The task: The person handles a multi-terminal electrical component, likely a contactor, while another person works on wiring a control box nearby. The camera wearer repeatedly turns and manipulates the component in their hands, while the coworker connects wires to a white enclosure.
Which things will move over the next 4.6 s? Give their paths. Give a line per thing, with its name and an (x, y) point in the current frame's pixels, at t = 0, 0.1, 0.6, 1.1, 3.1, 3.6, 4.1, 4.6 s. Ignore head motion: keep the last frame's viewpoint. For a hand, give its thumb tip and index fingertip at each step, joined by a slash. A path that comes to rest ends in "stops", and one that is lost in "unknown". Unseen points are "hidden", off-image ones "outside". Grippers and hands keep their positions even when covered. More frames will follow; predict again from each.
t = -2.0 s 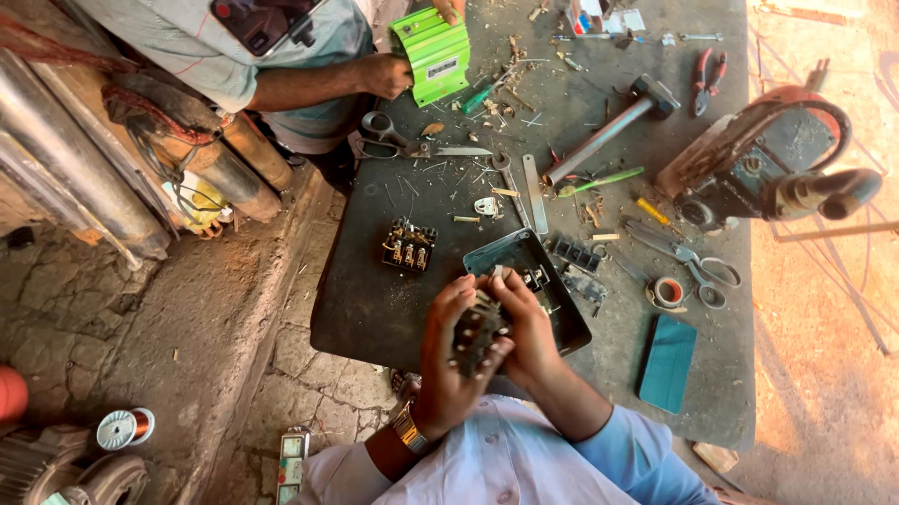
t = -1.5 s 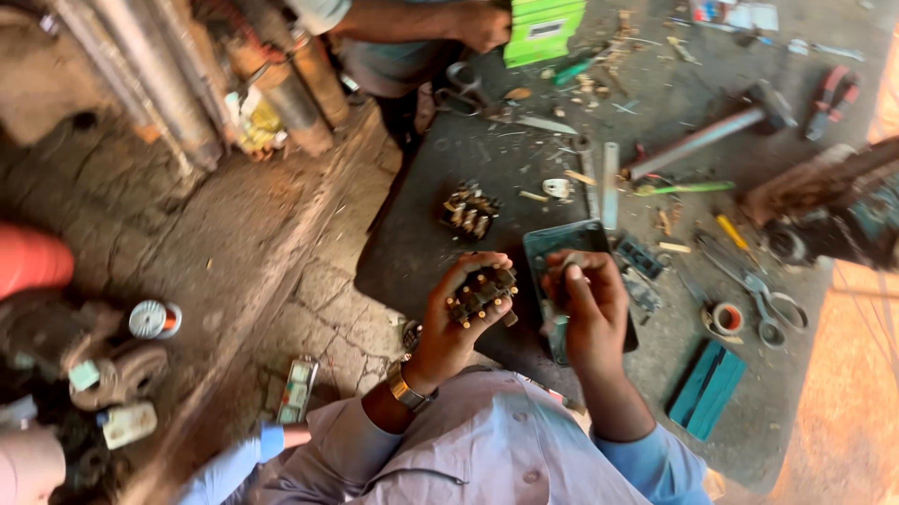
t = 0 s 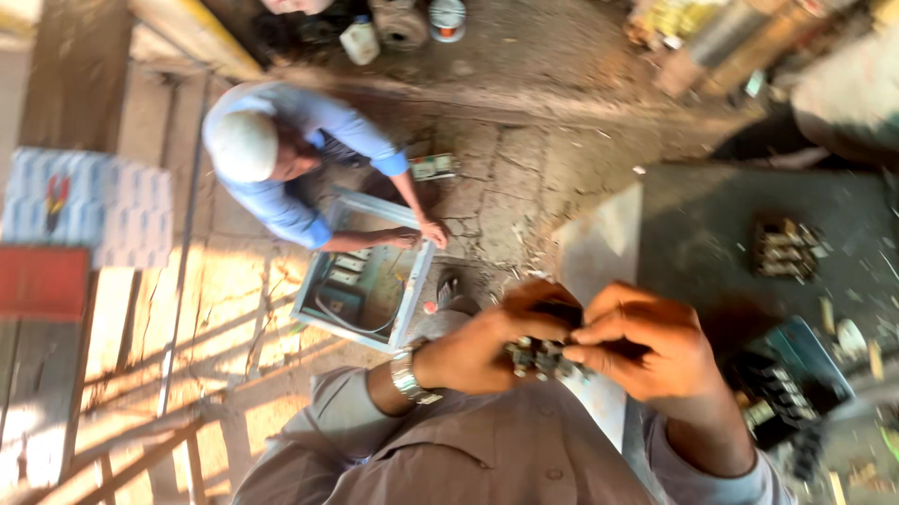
black multi-terminal contact carrier: (545, 351) (542, 350) (544, 356) (557, 351) (569, 333) (566, 333) (567, 340) (572, 343)
small piece of sandpaper: hidden hidden (559, 344) (558, 337) hidden hidden (647, 317) (602, 335)
left hand: (555, 374)/(579, 345) (559, 378)/(573, 342) (545, 387)/(560, 354) (566, 374)/(578, 344) (588, 359)/(587, 323) (576, 360)/(586, 331) (574, 365)/(586, 334) (566, 368)/(594, 342)

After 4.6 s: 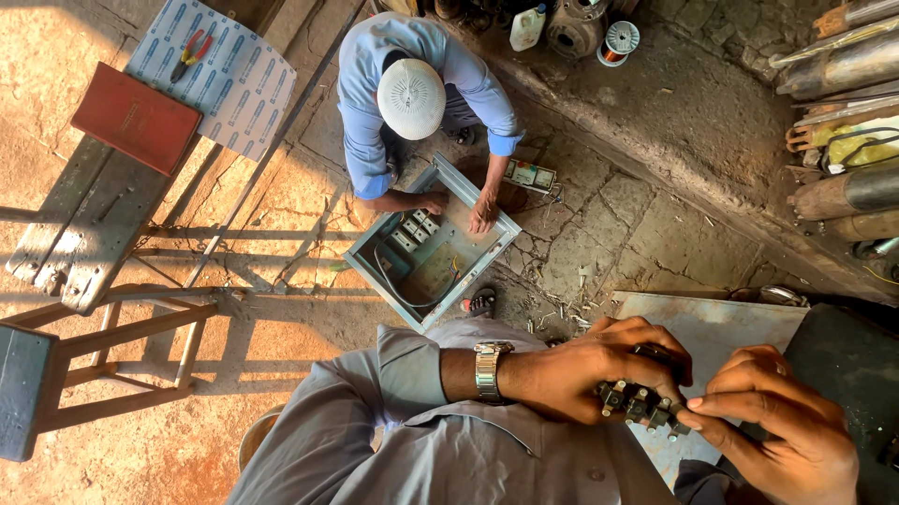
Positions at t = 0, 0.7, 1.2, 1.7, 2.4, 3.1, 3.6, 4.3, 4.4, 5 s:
black multi-terminal contact carrier: (642, 397) (641, 395) (638, 393) (639, 380) (630, 364) (604, 370) (595, 388) (572, 396) (582, 401) (624, 454)
left hand: (618, 414)/(672, 409) (600, 405)/(675, 404) (615, 409)/(679, 401) (605, 391)/(676, 388) (605, 374)/(668, 372) (593, 385)/(639, 374) (578, 396)/(627, 396) (563, 409)/(608, 409) (572, 415)/(616, 411) (614, 472)/(648, 468)
right hand: (681, 416)/(696, 397) (672, 411)/(690, 391) (665, 409)/(680, 392) (670, 399)/(695, 389) (656, 384)/(681, 375) (622, 390)/(654, 381) (612, 406)/(646, 404) (592, 416)/(629, 423) (608, 421)/(641, 424) (648, 485)/(677, 486)

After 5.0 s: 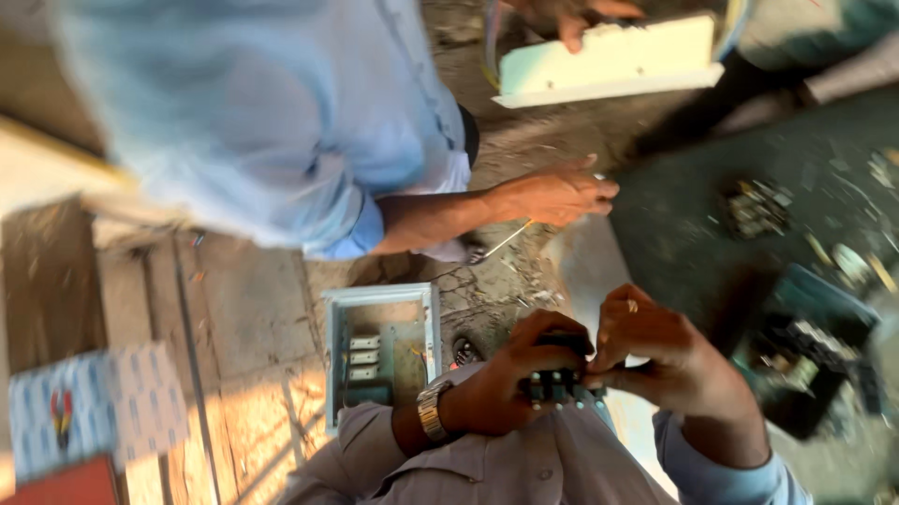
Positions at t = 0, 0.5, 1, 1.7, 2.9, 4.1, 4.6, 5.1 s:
black multi-terminal contact carrier: (562, 382) (643, 365) (660, 355) (648, 320) (653, 323) (670, 332) (671, 330) (679, 313)
contactor block with metal contacts: (756, 210) (756, 210) (756, 210) (756, 210) outside outside stops
left hand: (571, 400)/(582, 374) (644, 382)/(670, 359) (657, 375)/(684, 355) (642, 341)/(681, 324) (662, 350)/(687, 332) (671, 367)/(712, 344) (671, 360)/(713, 334) (674, 340)/(722, 326)
right hand: (581, 392)/(593, 373) (673, 375)/(691, 365) (680, 356)/(703, 348) (819, 286)/(831, 280) (818, 350)/outside (771, 344)/(779, 351) (740, 345)/(759, 327) (752, 346)/(764, 338)

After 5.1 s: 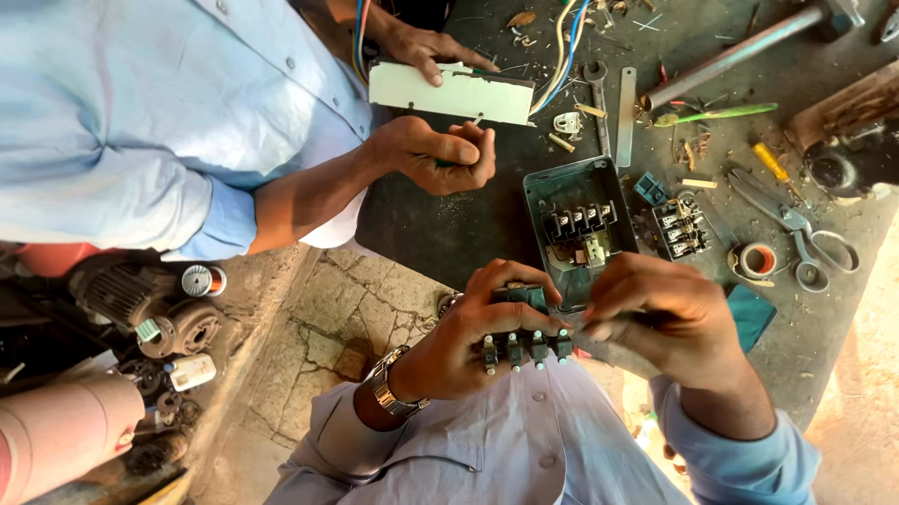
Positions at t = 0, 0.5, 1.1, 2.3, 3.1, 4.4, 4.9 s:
black multi-terminal contact carrier: (524, 338) (553, 373) (580, 389) (576, 382) (560, 370) (571, 363) (580, 371)
left hand: (536, 360)/(558, 335) (555, 399)/(579, 367) (568, 415)/(600, 389) (566, 407)/(595, 382) (553, 398)/(582, 373) (566, 387)/(593, 358) (577, 385)/(599, 358)
right hand: (596, 329)/(599, 318) (575, 391)/(578, 370) (594, 399)/(610, 383) (583, 395)/(606, 379) (565, 393)/(589, 373) (588, 373)/(592, 352) (584, 377)/(604, 363)

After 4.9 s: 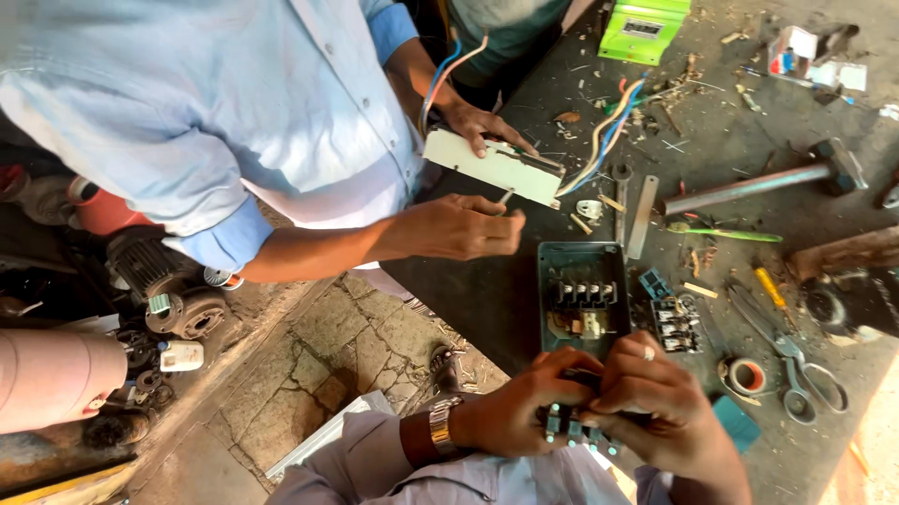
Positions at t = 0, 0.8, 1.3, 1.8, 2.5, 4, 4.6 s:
black multi-terminal contact carrier: (579, 419) (581, 415) (574, 419) (567, 409) (552, 399) (536, 393) (557, 404)
left hand: (574, 434)/(599, 410) (574, 440)/(604, 415) (574, 437)/(597, 412) (574, 440)/(591, 414) (565, 411)/(577, 391) (557, 409)/(562, 393) (570, 426)/(578, 403)
right hand: (586, 422)/(607, 410) (597, 426)/(611, 413) (586, 427)/(603, 413) (586, 424)/(601, 411) (582, 406)/(604, 399) (577, 412)/(591, 402) (585, 418)/(603, 407)

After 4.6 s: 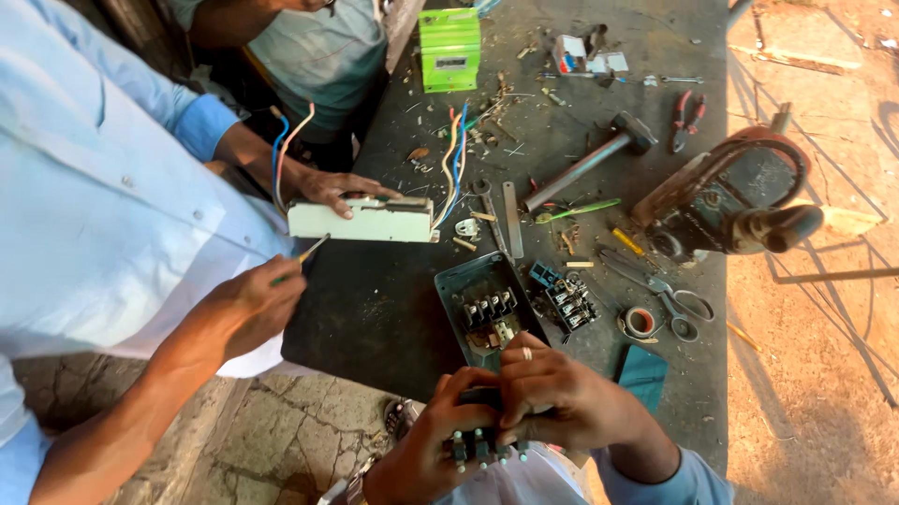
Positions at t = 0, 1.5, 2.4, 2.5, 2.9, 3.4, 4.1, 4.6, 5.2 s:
black multi-terminal contact carrier: (486, 438) (449, 364) (461, 362) (459, 361) (458, 368) (467, 382) (499, 422) (499, 420) (505, 427)
left hand: (504, 454)/(503, 428) (472, 379)/(464, 346) (474, 378)/(469, 345) (474, 380)/(469, 346) (475, 383)/(467, 354) (485, 402)/(483, 374) (510, 435)/(509, 426) (511, 439)/(513, 418) (513, 439)/(511, 435)
right hand: (499, 445)/(512, 426) (478, 404)/(455, 379) (480, 403)/(457, 377) (483, 403)/(457, 377) (489, 409)/(471, 376) (517, 384)/(517, 365) (491, 432)/(491, 411) (501, 432)/(499, 411) (502, 441)/(506, 418)

